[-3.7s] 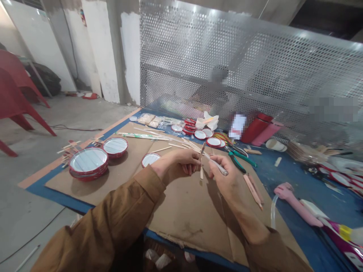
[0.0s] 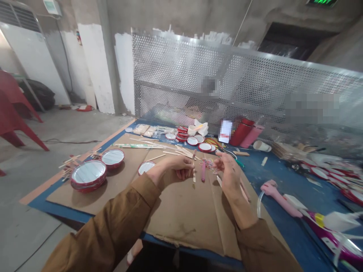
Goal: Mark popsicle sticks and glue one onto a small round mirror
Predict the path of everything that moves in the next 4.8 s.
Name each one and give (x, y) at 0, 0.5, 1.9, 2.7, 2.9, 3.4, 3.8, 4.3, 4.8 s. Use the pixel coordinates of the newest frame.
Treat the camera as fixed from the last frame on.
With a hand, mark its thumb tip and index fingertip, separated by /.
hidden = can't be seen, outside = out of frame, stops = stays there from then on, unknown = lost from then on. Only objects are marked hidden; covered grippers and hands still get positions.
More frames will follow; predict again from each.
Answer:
white marker pen: (214, 168) (209, 161) (194, 171) stops
pink marker pen: (203, 172) (203, 172) (216, 162) (210, 164) stops
right hand: (223, 153)/(216, 155) (208, 162)/(206, 161) (213, 163)/(210, 161) (203, 161)/(202, 160) stops

